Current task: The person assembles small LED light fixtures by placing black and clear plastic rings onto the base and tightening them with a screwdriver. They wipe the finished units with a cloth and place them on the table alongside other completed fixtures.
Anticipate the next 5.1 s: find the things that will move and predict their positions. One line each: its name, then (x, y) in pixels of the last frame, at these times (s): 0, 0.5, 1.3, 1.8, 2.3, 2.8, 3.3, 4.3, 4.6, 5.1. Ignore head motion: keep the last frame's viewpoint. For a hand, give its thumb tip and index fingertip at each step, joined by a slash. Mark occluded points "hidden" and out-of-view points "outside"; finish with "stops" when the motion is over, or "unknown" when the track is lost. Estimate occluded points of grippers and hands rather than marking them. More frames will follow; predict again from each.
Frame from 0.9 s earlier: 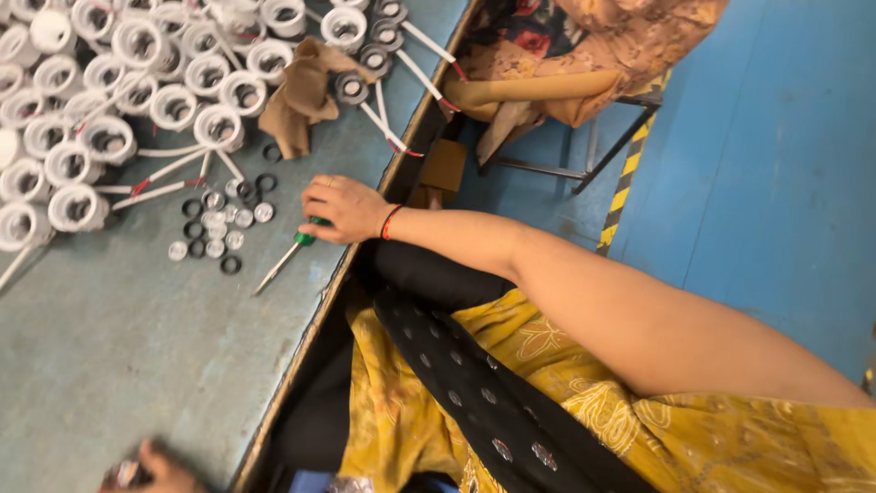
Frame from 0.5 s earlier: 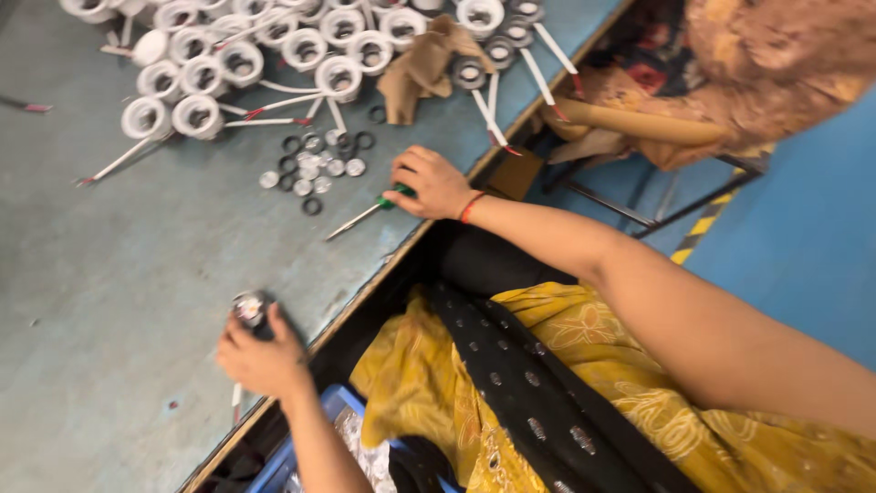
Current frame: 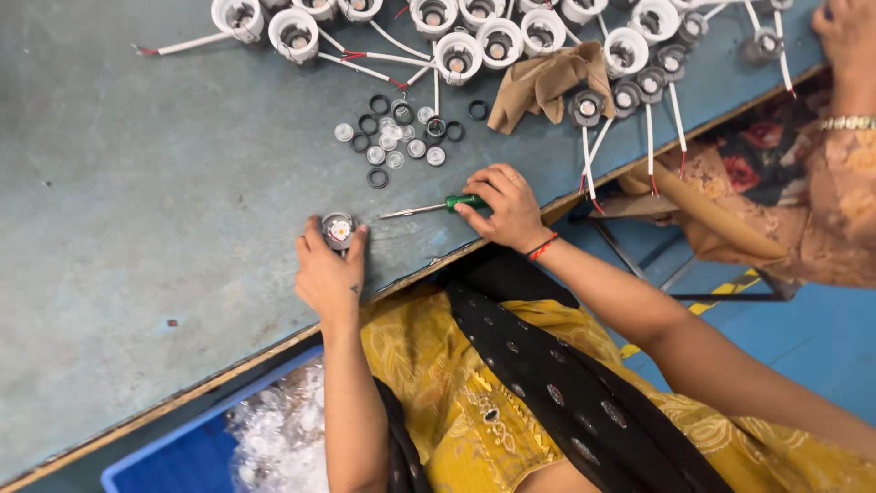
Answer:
gray LED base with white wire: (338, 229) (341, 209) (342, 208) (342, 208) (342, 208) (342, 208) (342, 208) (342, 208) (342, 208) (355, 235)
tan cloth: (545, 86) (545, 86) (525, 113) (470, 249) (457, 257) (435, 293) (482, 251) (425, 293) (450, 280) (470, 252)
left hand: (364, 232)/(313, 221) (342, 228)/(319, 215) (403, 372)/(396, 378) (368, 327)/(366, 298) (468, 289)/(470, 259) (420, 285)/(450, 283) (410, 314)/(416, 297) (432, 295)/(430, 298) (432, 274)/(419, 276) (379, 241)/(339, 214)
right hand: (461, 208)/(470, 193) (453, 216)/(458, 200) (576, 100)/(583, 90) (517, 262)/(500, 260) (511, 270)/(503, 284) (488, 267)/(472, 215) (574, 205)/(555, 208) (449, 338)/(460, 315) (477, 250)/(477, 264) (471, 249)/(461, 242)

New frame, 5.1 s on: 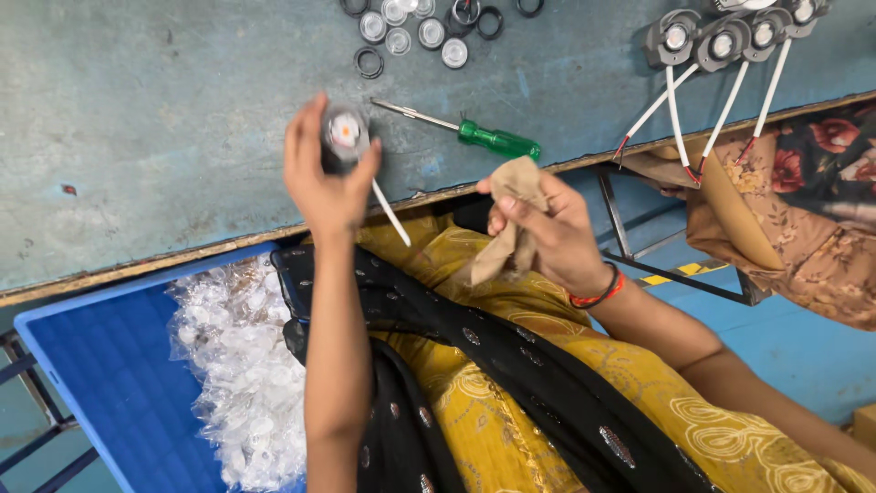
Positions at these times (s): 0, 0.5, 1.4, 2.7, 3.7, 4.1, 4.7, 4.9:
gray LED base with white wire: (346, 133) (403, 207) (398, 204) (362, 121) (383, 131) (381, 124) (400, 135) (401, 133)
tan cloth: (512, 212) (441, 208) (421, 201) (617, 17) stops
black plastic ring: (490, 22) (490, 22) (490, 22) (490, 22) (490, 22) (457, 151) (498, 35) (500, 16)
left hand: (376, 146)/(325, 94) (398, 225)/(381, 162) (365, 192)/(378, 170) (365, 121)/(338, 96) (412, 147)/(359, 104) (405, 147)/(355, 103) (420, 166)/(383, 107) (421, 166)/(385, 108)
right hand: (506, 199)/(493, 183) (447, 227)/(423, 211) (434, 229)/(409, 215) (483, 130)/(483, 104) (513, 89)/(505, 68) (483, 170)/(466, 147) (501, 75)/(505, 42) (490, 148)/(496, 108)

